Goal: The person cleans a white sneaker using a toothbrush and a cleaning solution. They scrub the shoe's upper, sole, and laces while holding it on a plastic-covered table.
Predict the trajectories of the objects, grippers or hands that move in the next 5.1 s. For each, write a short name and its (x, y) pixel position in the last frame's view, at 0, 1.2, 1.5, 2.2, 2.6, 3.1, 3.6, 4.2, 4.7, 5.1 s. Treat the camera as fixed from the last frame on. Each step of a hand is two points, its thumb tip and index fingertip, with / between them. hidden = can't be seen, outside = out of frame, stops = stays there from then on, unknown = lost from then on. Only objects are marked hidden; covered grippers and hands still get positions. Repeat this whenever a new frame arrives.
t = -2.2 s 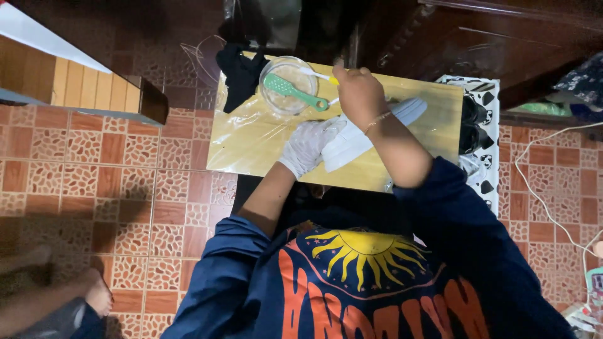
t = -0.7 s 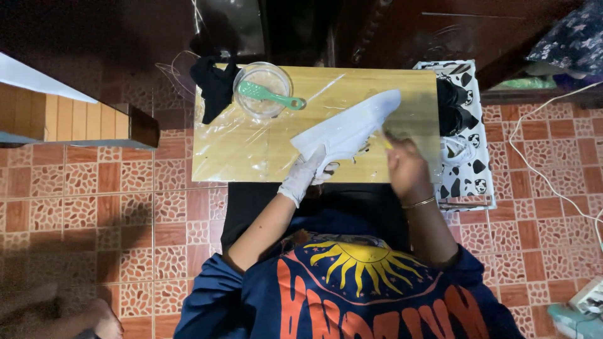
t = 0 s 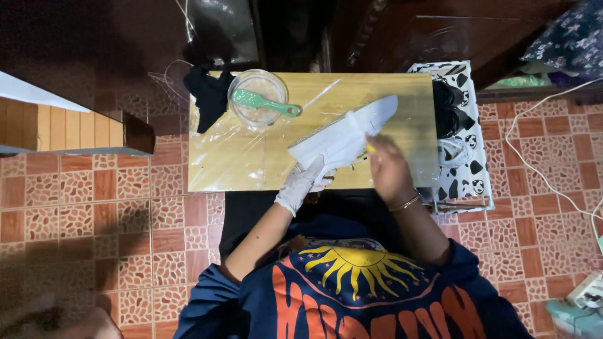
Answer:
white sneaker: (343, 135) (341, 137) (342, 134) (341, 133) (343, 130) (341, 133) (328, 105) (336, 121) (336, 118) (330, 117)
white and yellow toothbrush: (364, 137) (399, 124) (401, 128) (339, 151) (320, 145) (325, 156) (368, 142) (378, 138) (374, 139) (369, 146)
left hand: (326, 156)/(326, 161) (324, 155)/(323, 158) (320, 153)/(321, 157) (320, 152)/(324, 159) (320, 150)/(322, 159) (322, 150)/(318, 159) (332, 143)/(308, 132) (339, 145)/(312, 132) (334, 143)/(306, 129) (330, 141)/(300, 126)
right hand: (372, 157)/(367, 137) (397, 134)/(399, 117) (402, 138)/(406, 123) (346, 167)/(340, 150) (335, 161)/(326, 146) (338, 173)/(330, 161) (374, 156)/(371, 141) (385, 155)/(382, 147) (384, 156)/(380, 144) (381, 164)/(377, 153)

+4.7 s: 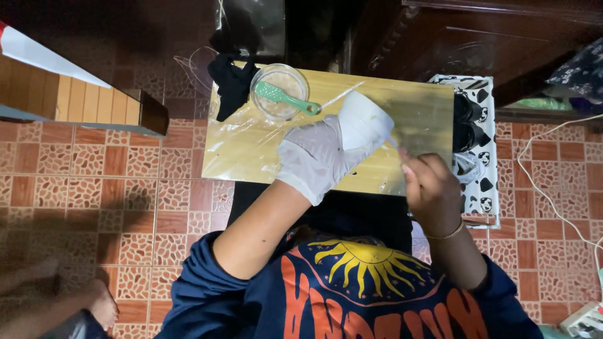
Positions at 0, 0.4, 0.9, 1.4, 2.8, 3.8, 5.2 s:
white sneaker: (363, 123) (357, 122) (363, 129) (365, 131) (380, 151) (382, 154) (380, 160)
white and yellow toothbrush: (398, 149) (390, 155) (393, 158) (382, 161) (415, 175) (411, 164) (411, 155)
left hand: (358, 149)/(331, 131) (353, 146)/(325, 127) (357, 147)/(328, 126) (361, 148)/(332, 126) (383, 179)/(354, 147) (384, 174)/(356, 147) (381, 186)/(358, 155)
right hand: (405, 167)/(402, 155) (399, 174)/(396, 162) (400, 172)/(399, 163) (408, 181)/(397, 171) (441, 201)/(429, 181) (437, 192)/(424, 172) (442, 184)/(426, 157)

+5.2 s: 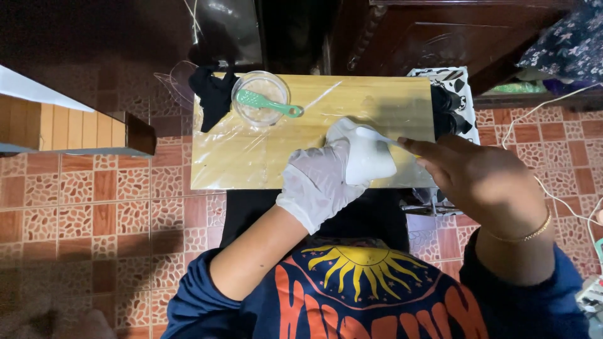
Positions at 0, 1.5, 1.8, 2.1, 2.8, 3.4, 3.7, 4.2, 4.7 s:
white sneaker: (364, 152) (338, 149) (348, 154) (349, 153) (353, 133) (342, 125) (337, 125) stops
white and yellow toothbrush: (390, 141) (386, 163) (396, 159) (367, 177) (351, 183) (352, 181) (358, 159) (328, 176) (335, 178)
left hand: (367, 177)/(341, 149) (304, 140)/(340, 124) (315, 156)/(354, 136) (330, 173)/(349, 139) (325, 173)/(332, 148) (313, 163)/(310, 129) (311, 159)/(307, 130) (306, 160)/(306, 133) (304, 162)/(303, 133)
right hand: (423, 166)/(405, 142) (410, 180)/(394, 159) (413, 180)/(404, 157) (378, 192)/(371, 175) (353, 194)/(350, 182) (357, 193)/(355, 183) (365, 172)/(361, 161) (346, 189)/(335, 178) (348, 192)/(343, 182)

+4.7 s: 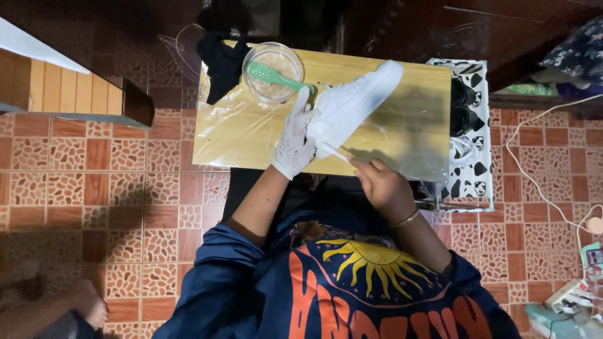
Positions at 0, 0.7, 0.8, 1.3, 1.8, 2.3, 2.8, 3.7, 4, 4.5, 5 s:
white sneaker: (352, 105) (355, 100) (354, 100) (353, 99) (354, 97) (352, 98) (344, 113) (334, 110) stops
white and yellow toothbrush: (345, 159) (367, 144) (362, 146) (356, 149) (354, 153) (363, 131) (297, 61) (350, 146) (359, 133) (340, 136) (371, 121)
left hand: (316, 139)/(318, 108) (330, 131)/(332, 107) (333, 131)/(334, 107) (336, 125)/(337, 101) (335, 126)/(334, 102) (325, 124)/(326, 104) (331, 123)/(332, 104) (290, 122)/(299, 116) stops
right hand: (358, 174)/(353, 164) (372, 158)/(370, 145) (368, 159)/(365, 146) (362, 161)/(356, 149) (367, 164)/(357, 152) (373, 139)/(364, 125) (320, 75)/(303, 62) (362, 153)/(362, 142) (368, 143)/(367, 130) (349, 145)/(351, 134) (378, 130)/(378, 121)

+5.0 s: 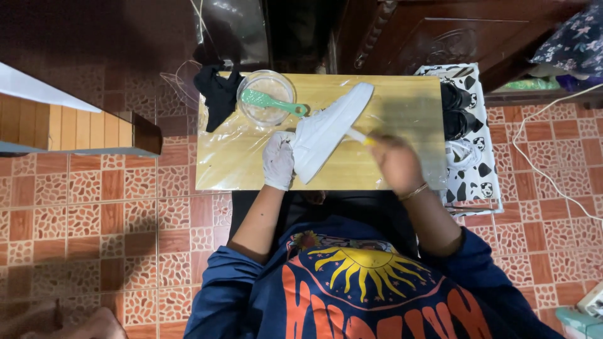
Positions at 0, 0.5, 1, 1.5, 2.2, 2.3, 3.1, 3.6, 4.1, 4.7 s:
white and yellow toothbrush: (364, 138) (386, 104) (380, 97) (369, 112) (382, 99) (373, 109) (374, 112) (377, 110) (384, 95) (347, 141)
right hand: (372, 147)/(371, 138) (393, 115)/(395, 110) (387, 108)/(388, 104) (379, 121)/(376, 118) (390, 110)/(390, 109) (381, 120)/(380, 120) (382, 123)/(385, 123) (386, 119)/(385, 115) (393, 105)/(389, 107) (359, 148)/(363, 149)

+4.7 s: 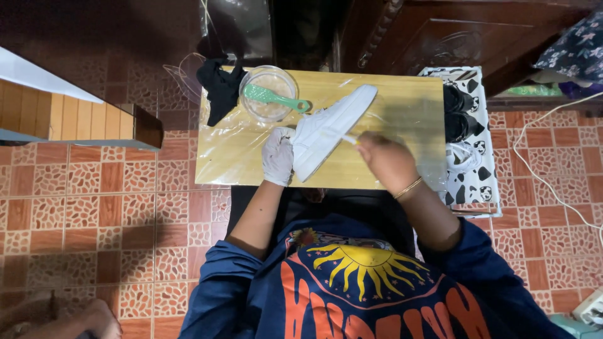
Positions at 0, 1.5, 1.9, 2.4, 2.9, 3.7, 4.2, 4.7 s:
white sneaker: (328, 131) (329, 131) (330, 131) (346, 138) (352, 138) (330, 130) (340, 150) (331, 158)
white and yellow toothbrush: (349, 138) (355, 139) (361, 131) (370, 151) (377, 152) (382, 144) (377, 94) (292, 89)
left hand: (284, 141)/(293, 134) (286, 139)/(295, 134) (286, 141)/(295, 135) (311, 155)/(314, 154) (320, 164)/(322, 159) (320, 172)/(290, 137) (315, 183)/(320, 157) (316, 181)/(320, 159)
right hand: (360, 146)/(364, 148) (363, 151)/(366, 144) (369, 141)/(374, 136) (369, 159)/(374, 151) (377, 164)/(377, 168) (386, 154)/(379, 155) (385, 112)/(386, 105) (307, 95)/(301, 88)

